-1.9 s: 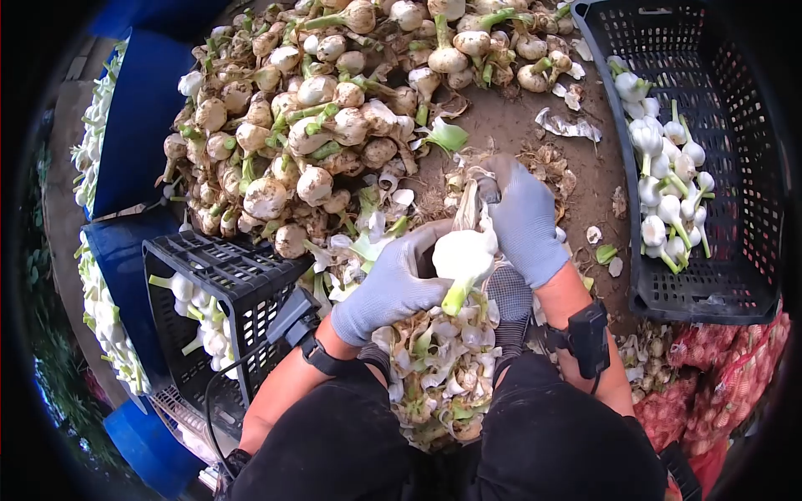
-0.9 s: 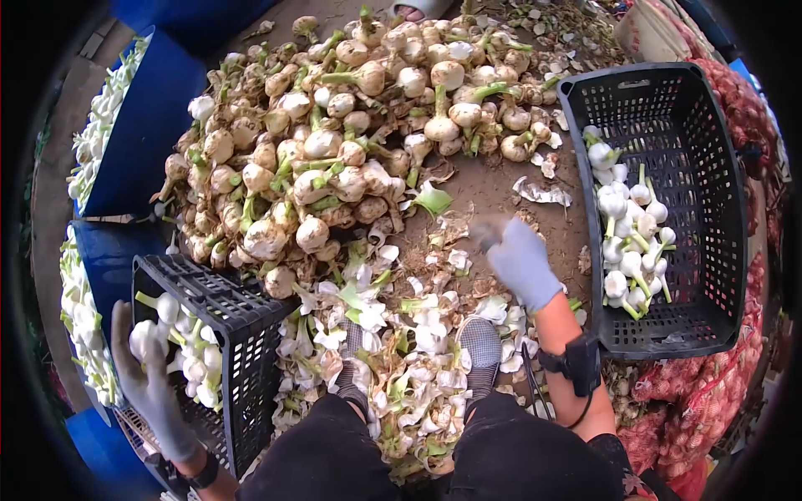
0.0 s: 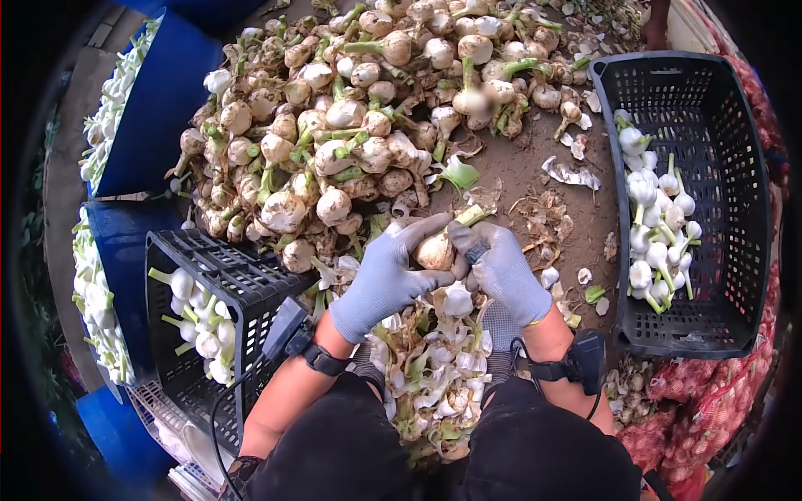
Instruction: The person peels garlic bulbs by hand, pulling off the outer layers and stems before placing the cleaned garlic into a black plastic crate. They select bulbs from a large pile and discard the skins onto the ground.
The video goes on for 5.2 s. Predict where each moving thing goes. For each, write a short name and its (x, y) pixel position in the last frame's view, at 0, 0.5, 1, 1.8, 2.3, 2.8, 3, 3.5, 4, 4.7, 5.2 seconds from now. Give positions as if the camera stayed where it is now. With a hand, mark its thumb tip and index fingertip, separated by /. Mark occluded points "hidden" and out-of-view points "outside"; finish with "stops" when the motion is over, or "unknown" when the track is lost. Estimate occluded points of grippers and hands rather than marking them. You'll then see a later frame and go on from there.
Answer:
garlic bulb with long green stem: (435, 252) (427, 241) (422, 243) (415, 238) (416, 234) (400, 216) (416, 223) (447, 182) (700, 193) (626, 110) (626, 110)
garlic bulb with green stem: hidden hidden hidden hidden hidden hidden hidden hidden (431, 187) (430, 237) (425, 236)
left hand: (452, 280)/(443, 218) (449, 271)/(436, 220) (407, 239)/(430, 219) (420, 248)/(425, 217) (433, 227)/(434, 200) (375, 196)/(410, 189) (393, 196)/(428, 198) (447, 155)/(451, 158) (427, 213)/(414, 163) (452, 261)/(437, 208) (435, 244)/(440, 208)
right hand: (457, 239)/(450, 250) (460, 237)/(449, 247) (458, 255)/(471, 261) (441, 259)/(449, 237) (453, 272)/(435, 263) (455, 397)/(428, 388) (466, 265)/(477, 227) (453, 281)/(456, 268) (445, 183)/(443, 171) (452, 231)/(441, 240) (463, 232)/(453, 221)

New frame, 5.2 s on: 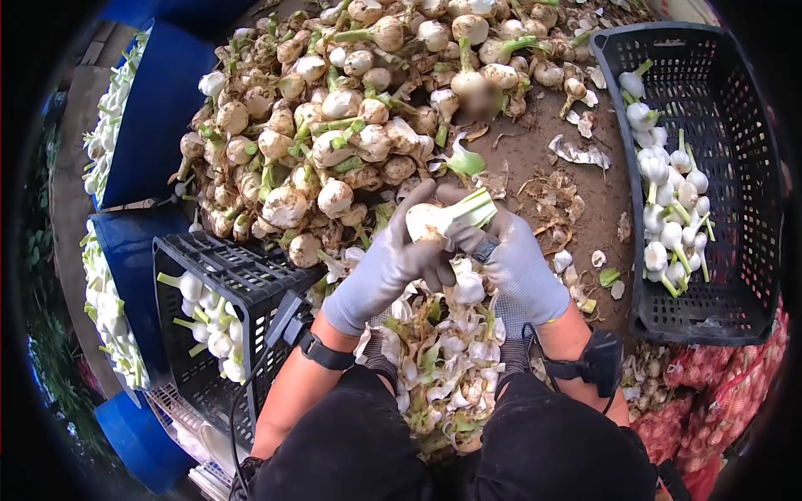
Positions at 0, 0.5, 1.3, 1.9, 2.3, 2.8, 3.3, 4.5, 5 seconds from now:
garlic bulb with green stem: (426, 223) (433, 230) (697, 152) hidden hidden hidden hidden hidden hidden
small garlic bulb with stem: (574, 89) (574, 89) (550, 113) (528, 135) (446, 220) (439, 238) (425, 244) (430, 158) (745, 143)
left hand: (434, 231)/(442, 193) (463, 246)/(451, 205) (589, 142)/(572, 110) (447, 191)/(439, 146) (456, 241)/(451, 206) (416, 210)/(452, 214) (408, 203)/(406, 189) (389, 136)/(423, 143) unknown
right hand: (466, 217)/(456, 206) (460, 253)/(449, 238) (476, 246)/(467, 218) (531, 175)/(516, 161) (470, 208)/(460, 217) (485, 244)/(483, 227) (455, 266)/(442, 253) (505, 235)/(482, 224) (527, 92)/(527, 73)

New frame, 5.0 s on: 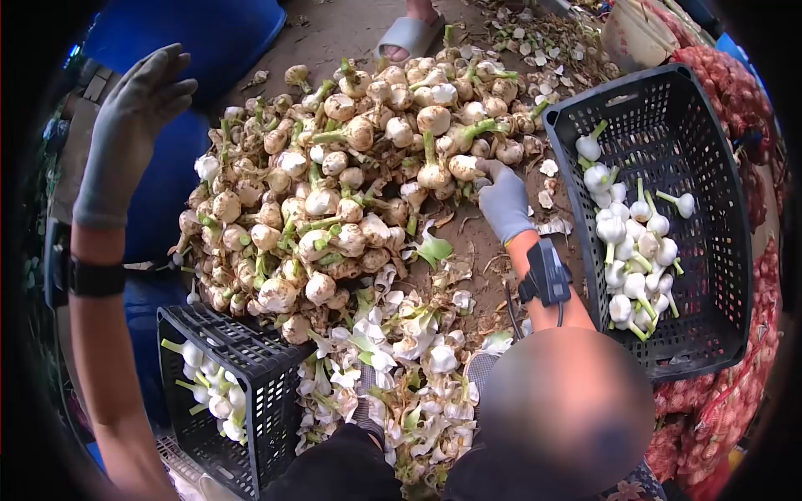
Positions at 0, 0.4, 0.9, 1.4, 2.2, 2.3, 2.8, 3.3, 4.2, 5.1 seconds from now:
garlic bulb with thick green stem: (466, 167) (399, 306) (393, 334) (384, 323) (389, 327) (386, 325) (397, 356) (373, 313) (398, 315) (633, 179)
left hand: (158, 69)/(192, 50) (421, 327)/(411, 276) (408, 355)/(396, 310) (370, 327)/(381, 295) (394, 330)/(395, 300) (392, 335)/(395, 312) (384, 347)/(400, 342) (345, 299)/(374, 301) (404, 315)/(399, 321) (400, 314)/(403, 300)
right hand: (486, 177)/(486, 158) (438, 289)/(430, 288) (422, 319)/(413, 326) (419, 319)/(424, 315) (406, 331)/(402, 315) (414, 329)/(411, 317) (435, 325)/(442, 316) (456, 343)/(456, 307) (430, 335)/(423, 318) (521, 212)/(526, 176)

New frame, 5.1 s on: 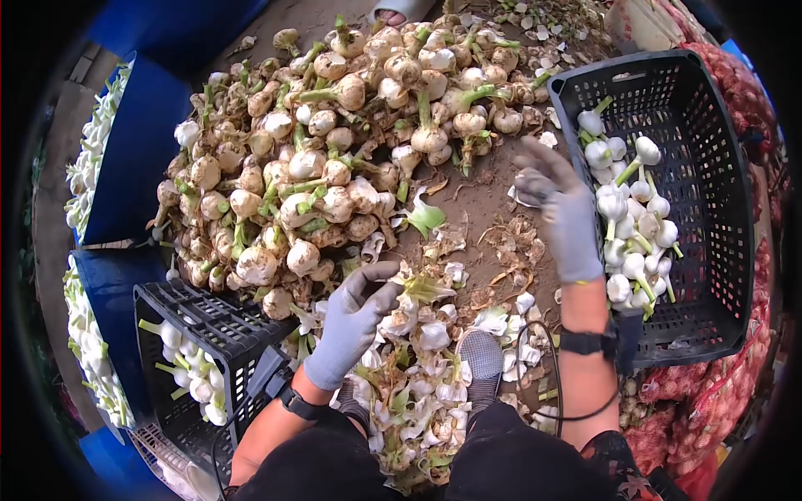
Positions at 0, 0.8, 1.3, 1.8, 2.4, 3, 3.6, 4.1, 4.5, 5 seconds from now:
garlic bulb with green stem: hidden (399, 305) (399, 302) (398, 298) (386, 326) (381, 283) (673, 178) hidden hidden hidden
garlic bulb with leafy green stem: hidden hidden hidden hidden hidden hidden hidden (421, 217) (392, 308) (402, 295)
small garlic bulb with thin stem: hidden (498, 141) (498, 141) (498, 141) (498, 141) (498, 141) (498, 141) (449, 179) (477, 194) (521, 219)
left hand: (392, 285)/(394, 270) (414, 329)/(399, 274) (411, 324)/(396, 267) (409, 309)/(407, 275) (371, 295)/(397, 298) (346, 268)/(377, 261) (357, 257)/(374, 243) (400, 263)/(382, 226) (414, 332)/(394, 280) (409, 314)/(396, 257)
right hand: (526, 178)/(531, 141) (408, 286)/(408, 298) (423, 303)/(416, 294) (422, 308)/(415, 284) (450, 310)/(450, 291) (403, 309)/(402, 301) (601, 202)/(577, 141) (438, 235)/(412, 201) (412, 300)/(413, 297) (433, 285)/(419, 286)

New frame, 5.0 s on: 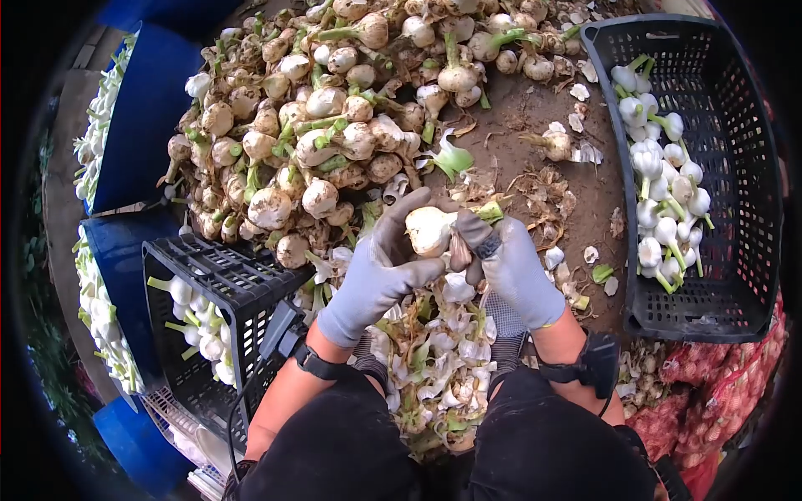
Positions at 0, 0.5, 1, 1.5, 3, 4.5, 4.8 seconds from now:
garlic bulb with leafy green stem: (429, 232) (414, 234) (411, 250) (383, 218) hidden hidden hidden
small garlic bulb with thin stem: (556, 145) (556, 145) (556, 145) (556, 145) (429, 252) (416, 183) (771, 175)
garlic bulb with short green stem: hidden hidden hidden hidden hidden (527, 87) (543, 76)
left hand: (436, 252)/(423, 192) (384, 211)/(428, 201) (432, 258)/(423, 215) (347, 197)/(388, 188) (440, 280)/(431, 224) (375, 163)/(404, 143) (384, 97)/(405, 77)
right hand: (464, 219)/(448, 222) (448, 245)/(463, 221) (446, 265)/(443, 257) (456, 370)/(445, 366) (456, 258)/(443, 263) (456, 326)/(449, 307) (488, 117)/(480, 102)

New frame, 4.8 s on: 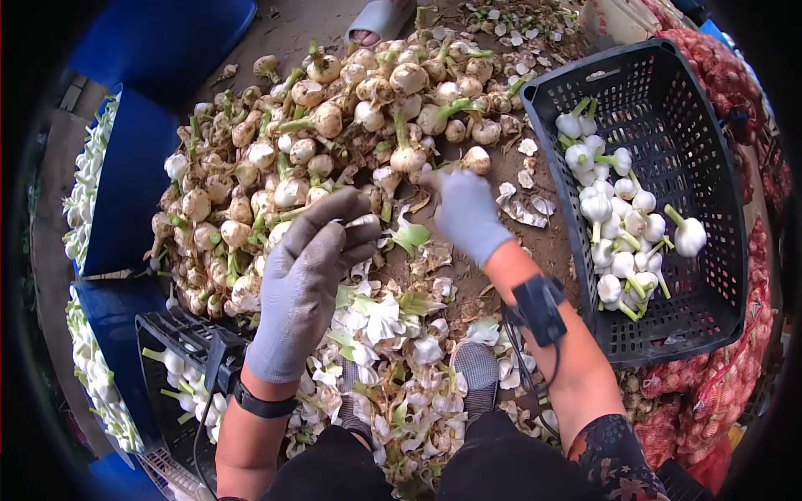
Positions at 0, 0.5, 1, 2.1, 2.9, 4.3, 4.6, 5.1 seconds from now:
garlic bulb with short green stem: (476, 160) (382, 300) (353, 337) (380, 344) (649, 197) (632, 206) stops
slender garlic bulb with green stem: hidden hidden hidden hidden (452, 321) (438, 305) (396, 330) (384, 325)
brownish unpeeled garlic bulb: hidden hidden hidden hidden (396, 172) (436, 202) stops
left hand: (330, 224)/(349, 192) (407, 321)/(388, 264) (382, 338)/(369, 291) (393, 358)/(393, 298) (392, 320)/(393, 292) (405, 339)/(396, 300) (410, 346)/(401, 294) (382, 330)/(393, 288)
right hand: (436, 196)/(428, 182) (419, 277)/(409, 273) (397, 316)/(391, 322) (484, 284)/(480, 262) (414, 177)/(399, 153) (439, 305)/(434, 285) (417, 308)/(414, 310) (420, 313)/(416, 313)

